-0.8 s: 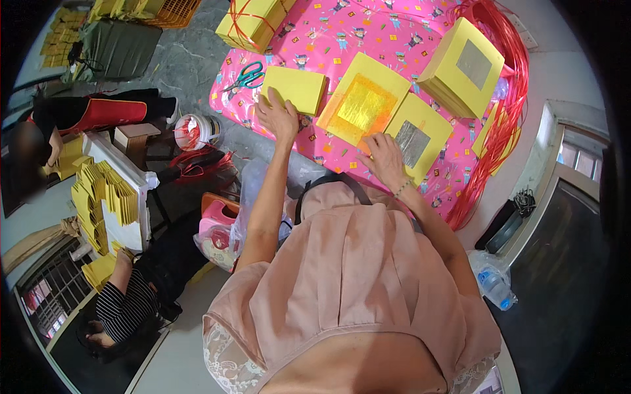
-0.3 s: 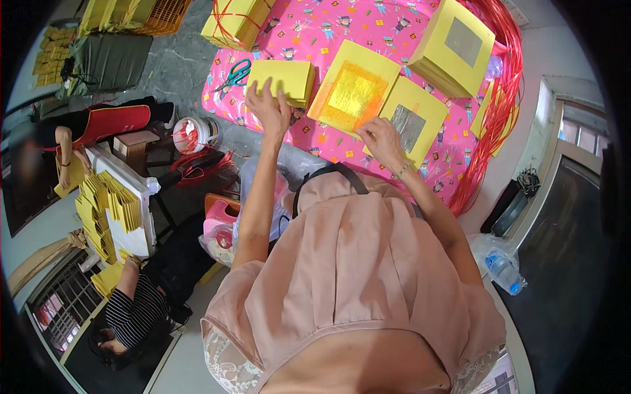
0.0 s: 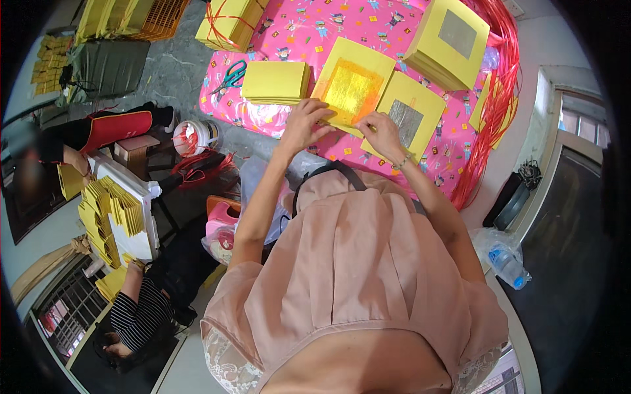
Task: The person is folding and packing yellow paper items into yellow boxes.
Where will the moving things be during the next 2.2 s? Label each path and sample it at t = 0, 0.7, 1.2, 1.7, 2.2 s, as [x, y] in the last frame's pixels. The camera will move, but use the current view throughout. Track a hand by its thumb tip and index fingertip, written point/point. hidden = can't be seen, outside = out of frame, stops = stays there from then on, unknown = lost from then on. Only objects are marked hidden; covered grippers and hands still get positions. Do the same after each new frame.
yellow paper sheet with gold foil and orange border: [350, 88] [350, 87] [354, 80] [357, 66] [357, 69]
left hand: [331, 128]/[332, 113] [331, 123]/[329, 114] [336, 114]/[334, 101] [358, 101]/[364, 75] [362, 102]/[366, 74]
right hand: [357, 126]/[363, 128] [357, 124]/[362, 127] [361, 117]/[363, 114] [382, 60]/[385, 58] [368, 57]/[369, 52]

